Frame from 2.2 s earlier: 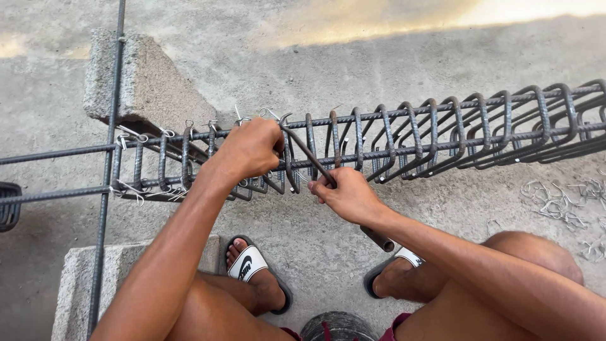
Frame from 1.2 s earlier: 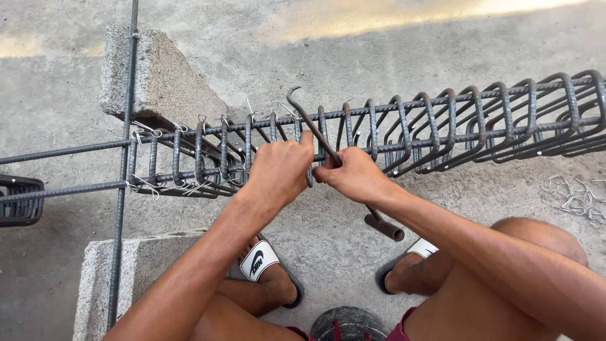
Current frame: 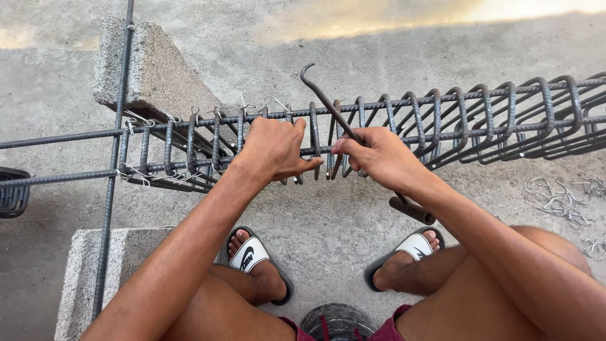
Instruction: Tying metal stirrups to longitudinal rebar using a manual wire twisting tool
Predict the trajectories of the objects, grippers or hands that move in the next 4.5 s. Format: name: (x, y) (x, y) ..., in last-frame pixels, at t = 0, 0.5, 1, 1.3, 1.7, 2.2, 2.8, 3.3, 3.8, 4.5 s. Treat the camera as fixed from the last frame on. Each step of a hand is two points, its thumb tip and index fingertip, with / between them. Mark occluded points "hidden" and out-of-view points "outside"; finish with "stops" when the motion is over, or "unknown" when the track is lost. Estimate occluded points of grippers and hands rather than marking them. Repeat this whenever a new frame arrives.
metal hook wire twisting tool with T-handle: (358, 141) (376, 145) (383, 150) (393, 161) (393, 178) (351, 206) (327, 207) (328, 208) (329, 213) (333, 215)
left hand: (317, 161)/(291, 133) (313, 152)/(293, 137) (310, 152)/(290, 150) (307, 157)/(291, 152) (308, 156)/(294, 143) (309, 140)/(292, 135) (296, 138)/(295, 123) (301, 140)/(295, 121) (304, 140)/(293, 118) (310, 143)/(301, 120)
right hand: (340, 146)/(339, 160) (359, 150)/(355, 159) (376, 151)/(371, 170) (376, 160)/(390, 182) (377, 178)/(394, 198) (341, 203)/(353, 220) (312, 201)/(323, 218) (312, 194)/(312, 215) (310, 185)/(299, 210) (325, 228)/(315, 220)

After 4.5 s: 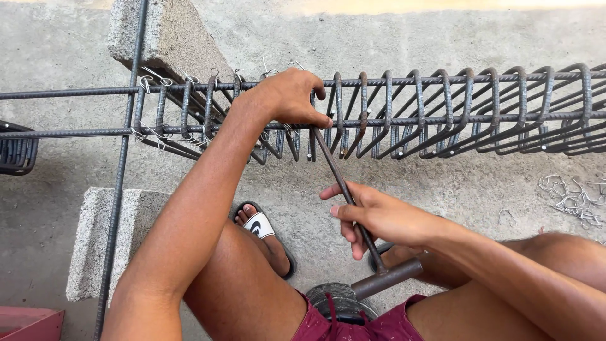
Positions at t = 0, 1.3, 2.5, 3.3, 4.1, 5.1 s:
metal hook wire twisting tool with T-handle: (347, 196) (359, 195) (380, 187) (379, 188) (377, 204) (381, 201)
thin silver tie wire: hidden hidden (317, 120) (320, 118) (315, 134) hidden
left hand: (327, 123)/(319, 100) (326, 123)/(319, 118) (316, 117)/(316, 107) (325, 113)/(321, 116) (314, 136)/(316, 114) (321, 127)/(320, 130)
right hand: (339, 208)/(327, 200) (339, 280)/(370, 186) (432, 265)/(401, 201) (410, 273)/(402, 198) (405, 285)/(397, 218) (412, 285)/(401, 215)

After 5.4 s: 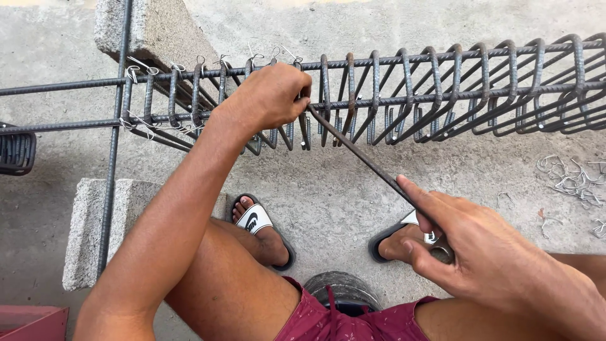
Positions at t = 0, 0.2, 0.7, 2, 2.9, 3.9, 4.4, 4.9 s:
metal hook wire twisting tool with T-handle: (379, 171) (380, 169) (387, 165) (366, 171) (367, 167) (380, 157) (373, 105) (351, 96)
thin silver tie wire: hidden hidden hidden (309, 102) (304, 105) (296, 106) (291, 108) (285, 111)
left hand: (302, 103)/(299, 102) (306, 100)/(298, 103) (305, 92)/(298, 89) (299, 85)/(298, 90) (313, 94)/(301, 96) (314, 90)/(306, 94) (319, 112)/(299, 91) (288, 85)/(283, 86)
right hand: (414, 249)/(401, 182) (408, 247)/(401, 179) (379, 248)/(425, 186) (391, 218)/(380, 208) (406, 222)/(408, 203) (414, 209)/(420, 187) (397, 152)/(393, 169) (373, 134)/(353, 143)

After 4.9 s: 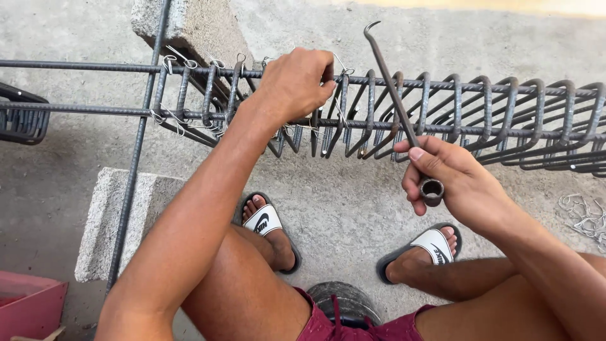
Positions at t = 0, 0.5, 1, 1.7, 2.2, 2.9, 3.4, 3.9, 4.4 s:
metal hook wire twisting tool with T-handle: (400, 107) (395, 119) (413, 107) (474, 98) (599, 74) (431, 107) (401, 110) (390, 122) (411, 104)
left hand: (328, 85)/(323, 85) (334, 134)/(339, 117) (327, 125)/(337, 119) (338, 94)/(325, 99) (314, 89)/(328, 74) (340, 144)/(358, 65) (349, 147)/(357, 62) (348, 147)/(355, 62) (353, 145)/(353, 55)
right hand: (418, 149)/(394, 156) (414, 163)/(389, 159) (433, 149)/(406, 146) (487, 148)/(458, 140) outside/(570, 110) (459, 142)/(429, 139) (418, 149)/(396, 144) (412, 157)/(389, 155) (432, 144)/(405, 137)

